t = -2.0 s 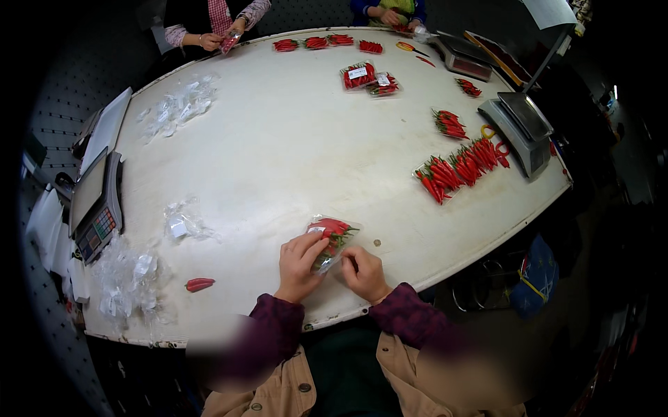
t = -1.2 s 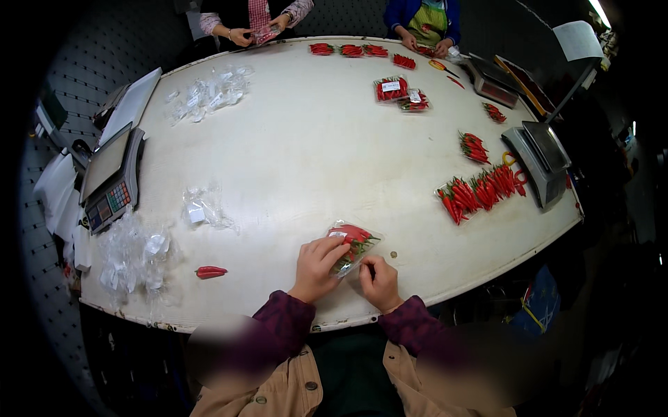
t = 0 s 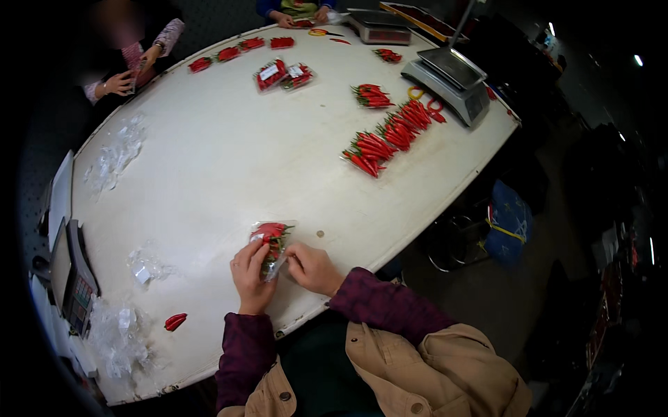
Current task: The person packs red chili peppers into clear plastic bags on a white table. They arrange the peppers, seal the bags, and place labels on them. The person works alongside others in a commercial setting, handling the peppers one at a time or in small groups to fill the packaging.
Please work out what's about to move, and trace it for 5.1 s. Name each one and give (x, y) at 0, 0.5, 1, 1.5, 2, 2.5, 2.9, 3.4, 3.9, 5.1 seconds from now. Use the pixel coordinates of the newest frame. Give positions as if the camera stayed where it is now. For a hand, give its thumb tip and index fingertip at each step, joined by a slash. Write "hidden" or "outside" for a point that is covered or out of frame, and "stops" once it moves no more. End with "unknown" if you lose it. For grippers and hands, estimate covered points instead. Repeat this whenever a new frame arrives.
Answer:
clear tray of red chili peppers: (270, 245) (268, 246) (267, 245) (269, 245) (277, 245) (280, 245) (279, 245) (278, 242) (269, 240) (284, 256)
clear plastic wrap with white label: (267, 242) (265, 243) (262, 242) (264, 242) (271, 243) (280, 245) (279, 245) (272, 240) (269, 240) (283, 254)
left hand: (271, 266)/(267, 246) (267, 263)/(263, 246) (270, 265)/(267, 247) (268, 263)/(265, 246) (271, 267)/(263, 242) (282, 270)/(269, 246) (276, 268)/(260, 243) (272, 266)/(265, 241) (266, 262)/(249, 241) (248, 248)/(245, 249)
right hand: (289, 260)/(289, 253) (291, 256)/(289, 254) (285, 250)/(284, 261) (295, 250)/(295, 252) (301, 243)/(302, 243) (284, 250)/(277, 255) (286, 247)/(281, 255) (300, 238)/(301, 240) (291, 250)/(289, 249) (288, 244)/(282, 239)

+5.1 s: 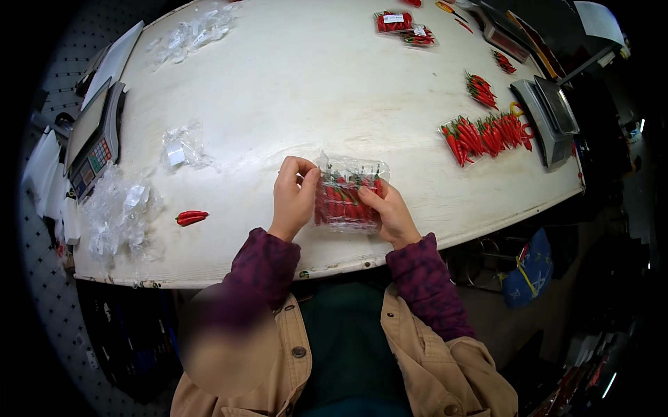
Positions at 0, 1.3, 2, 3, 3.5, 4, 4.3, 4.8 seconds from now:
clear tray of red chili peppers: (350, 197) (361, 180) (369, 175) (401, 160) (388, 168) (397, 165) (414, 171) (361, 187)
clear plastic wrap with white label: (350, 194) (361, 177) (366, 175) (399, 159) (388, 168) (397, 165) (414, 171) (361, 187)
left hand: (316, 172)/(313, 171) (338, 183)/(339, 174) (331, 177)/(331, 173) (314, 199)/(317, 191) (346, 206)/(349, 203) (332, 201)/(335, 201) (346, 202)/(353, 204) (328, 159)/(375, 176)
right hand: (361, 187)/(354, 179) (373, 176)/(362, 164) (377, 178)/(371, 161) (418, 168)/(411, 150) (403, 173)/(397, 155) (407, 173)/(407, 156) (425, 182)/(424, 162) (382, 209)/(385, 188)

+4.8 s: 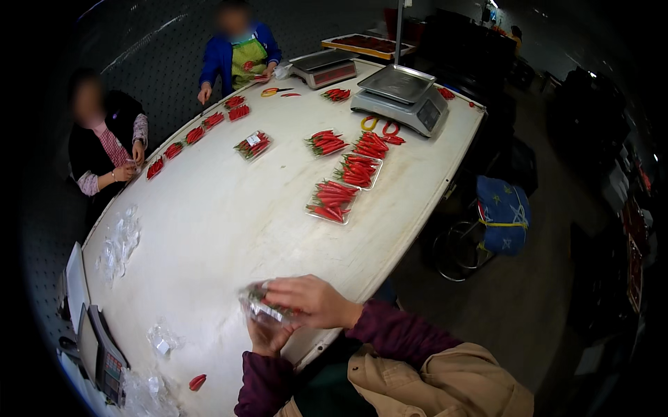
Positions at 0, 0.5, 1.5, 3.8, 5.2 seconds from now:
clear tray of red chili peppers: (268, 303) (283, 310) (278, 307) (292, 298) (301, 328)
clear plastic wrap with white label: (268, 303) (277, 307) (276, 303) (291, 295) (302, 325)
left hand: (240, 298)/(278, 287) (254, 304)/(266, 291) (245, 301)/(260, 289) (266, 304)/(266, 303) (287, 307)/(288, 297)
right hand: (290, 308)/(273, 297) (292, 290)/(282, 281) (288, 288)/(280, 289) (301, 282)/(292, 285) (296, 309)/(285, 305)

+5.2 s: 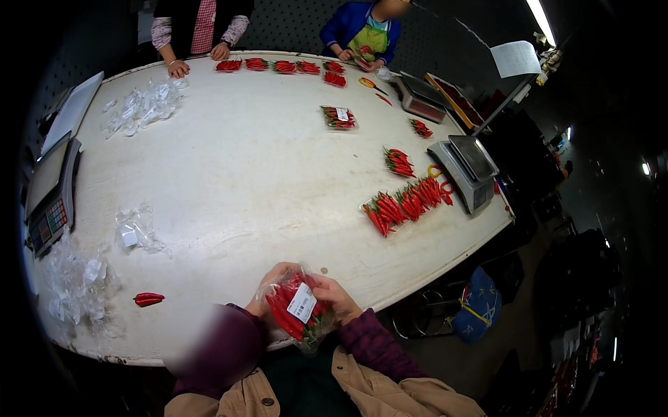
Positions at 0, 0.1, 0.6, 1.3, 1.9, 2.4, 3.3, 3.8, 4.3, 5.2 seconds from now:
clear tray of red chili peppers: (300, 306) (304, 292) (290, 275) (287, 273) (285, 266) (280, 264) (270, 260) (272, 261) (271, 261) (282, 263)
clear plastic wrap with white label: (302, 303) (307, 289) (287, 271) (284, 269) (282, 262) (280, 260) (271, 258) (274, 260) (273, 259) (284, 259)
left hand: (296, 280)/(299, 271) (288, 272)/(293, 263) (275, 264)/(282, 256) (271, 261)/(278, 251) (265, 254)/(274, 246) (263, 251)/(272, 246) (253, 248)/(265, 245) (256, 249)/(267, 245) (255, 250)/(264, 244) (277, 259)/(269, 247)
right hand: (313, 288)/(295, 277) (321, 278)/(307, 268) (313, 264)/(307, 264) (327, 256)/(318, 260) (321, 257)/(321, 262) (323, 265)/(325, 267) (314, 265)/(316, 267) (314, 270)/(319, 270) (309, 274)/(313, 274) (328, 268)/(330, 267)

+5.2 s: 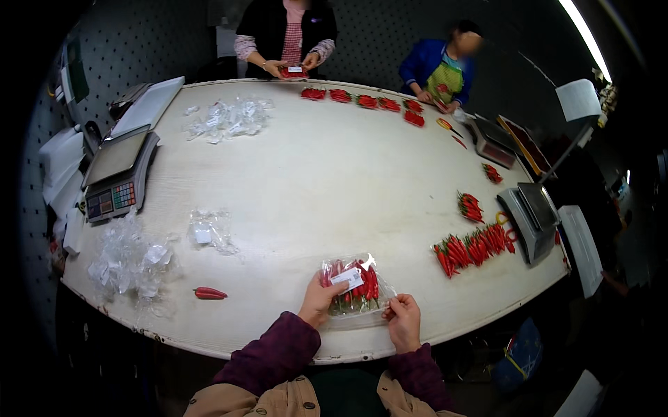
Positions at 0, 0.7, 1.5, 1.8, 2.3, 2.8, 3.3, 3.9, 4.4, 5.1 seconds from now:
clear tray of red chili peppers: (351, 287) (352, 289) (360, 299) (362, 303) (365, 312) (368, 313) (369, 314) (351, 321) (353, 320) (371, 312)
clear plastic wrap with white label: (353, 284) (353, 285) (361, 293) (363, 296) (363, 304) (358, 295) (354, 297) (315, 279) (310, 281) (343, 294)
left hand: (346, 283)/(340, 270) (346, 282)/(343, 269) (352, 290)/(356, 280) (355, 295)/(359, 286) (359, 304)/(364, 292) (363, 303)/(367, 293) (360, 303)/(365, 296) (356, 296)/(363, 292) (356, 297)/(361, 290) (358, 304)/(365, 291)
right hand: (392, 299)/(395, 298) (392, 292)/(390, 295) (397, 287)/(398, 273) (401, 283)/(400, 278) (395, 280)/(393, 277) (371, 269)/(371, 264) (345, 277)/(342, 273) (328, 280)/(325, 277) (330, 280)/(322, 277) (351, 278)/(352, 278)

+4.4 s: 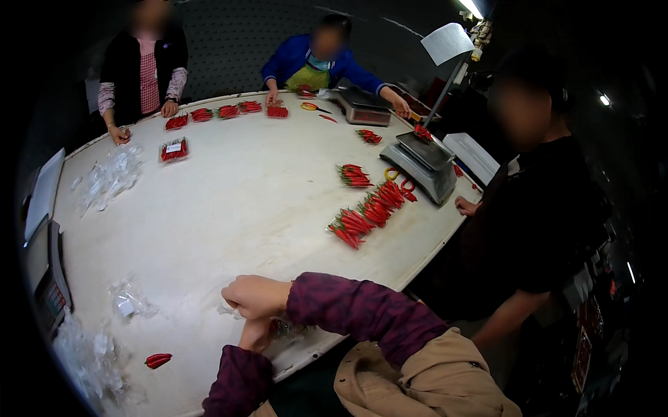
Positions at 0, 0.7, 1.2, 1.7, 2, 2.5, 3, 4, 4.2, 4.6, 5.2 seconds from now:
clear tray of red chili peppers: (287, 327) (298, 313) (298, 315) (292, 312) (282, 301) (288, 312) (290, 317) (300, 291) (308, 283) (314, 280) (314, 279)
clear plastic wrap with white label: (230, 309) (266, 308) (272, 309) (265, 305) (251, 299) (254, 312) (252, 316) (244, 312) (238, 314) (224, 301) (158, 261)
left hand: (278, 305)/(280, 296) (283, 311)/(283, 296) (285, 310)/(285, 301) (278, 309)/(275, 300) (265, 301)/(265, 292) (247, 290)/(256, 287) (242, 294)/(249, 295) (225, 288)/(234, 290) (217, 288)/(225, 291) (206, 284)/(211, 285) (136, 259)/(142, 253)
right hand: (244, 300)/(237, 300) (265, 289)/(266, 289) (265, 283)/(264, 283) (252, 282)/(252, 271) (288, 259)/(289, 266) (294, 275)/(283, 286) (298, 279)/(288, 290) (331, 266)/(316, 272) (340, 262)/(325, 266) (343, 260)/(333, 265) (342, 265)/(336, 265)

